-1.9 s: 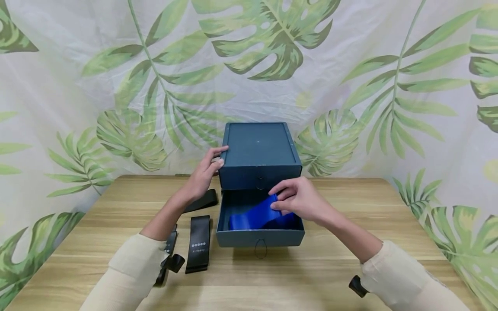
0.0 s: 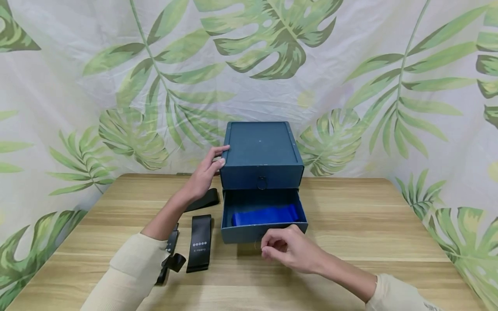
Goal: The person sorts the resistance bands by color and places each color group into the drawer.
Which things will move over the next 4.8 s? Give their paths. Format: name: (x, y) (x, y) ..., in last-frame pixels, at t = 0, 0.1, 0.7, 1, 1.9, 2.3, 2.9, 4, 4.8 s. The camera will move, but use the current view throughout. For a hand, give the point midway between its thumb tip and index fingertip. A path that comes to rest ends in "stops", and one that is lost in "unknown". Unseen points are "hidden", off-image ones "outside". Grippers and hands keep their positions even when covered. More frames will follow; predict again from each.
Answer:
dark teal drawer: (264, 225) (264, 225) (262, 203) (261, 199) (265, 201) stops
yellow drawer: hidden hidden (257, 217) (257, 217) (257, 217) (257, 217) (261, 216) (260, 226) (260, 233)
right hand: (253, 251) (253, 251) (252, 222) (252, 211) (275, 155) stops

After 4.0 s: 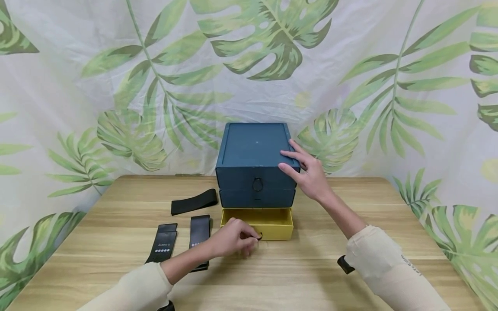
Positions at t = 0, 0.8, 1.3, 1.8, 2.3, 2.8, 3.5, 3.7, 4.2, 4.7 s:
black resistance band: (200, 235) (200, 235) (200, 235) (200, 244) (200, 244) (201, 232) (247, 210) (266, 209) (282, 216) (268, 225)
left hand: (250, 240) (246, 260) (202, 221) (197, 217) (195, 219) (197, 211) (237, 191) (255, 192) (277, 206) (258, 216)

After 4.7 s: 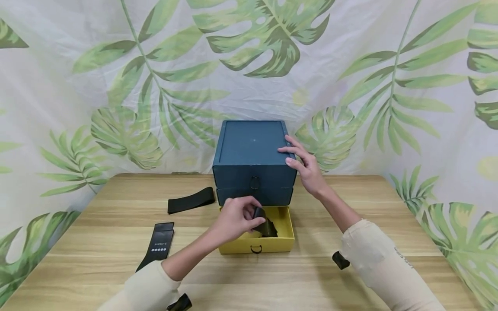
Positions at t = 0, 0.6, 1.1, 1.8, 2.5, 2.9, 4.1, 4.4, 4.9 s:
black resistance band: (265, 225) (252, 230) (248, 231) stops
black resistance band: (158, 250) (158, 250) (158, 250) (154, 255) (155, 253) (155, 254) (197, 238) (215, 232) (259, 213)
left hand: (255, 215) (231, 218) (199, 204) (157, 233) (155, 226) (157, 228) (189, 217) (204, 208) (246, 195)

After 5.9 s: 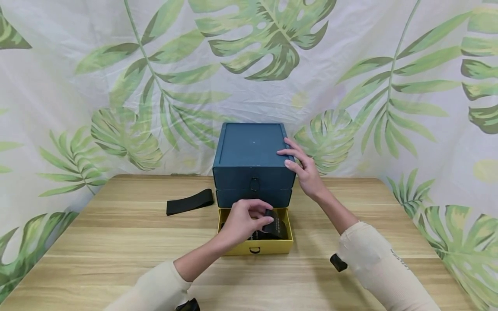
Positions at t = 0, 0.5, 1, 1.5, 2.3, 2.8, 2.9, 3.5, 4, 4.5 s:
black resistance band: (272, 225) (260, 230) (256, 231) stops
black resistance band: (191, 203) (191, 203) (191, 203) (191, 203) (204, 198) (180, 206) (183, 204) (188, 193) (224, 195) (271, 207)
left hand: (264, 214) (240, 221) (228, 222) (200, 194) (197, 194) (181, 182) (179, 182) (175, 167) (214, 177) (262, 194)

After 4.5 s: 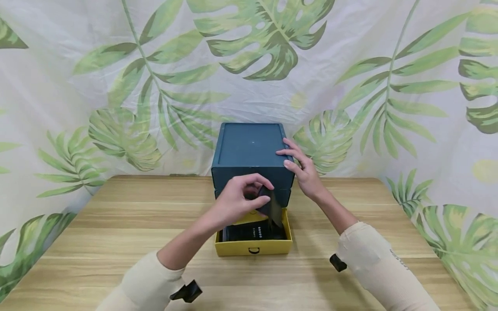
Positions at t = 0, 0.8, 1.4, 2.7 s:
black resistance band: (271, 207) (274, 220) (257, 229) (254, 230)
left hand: (261, 194) (267, 210) (235, 219) unknown

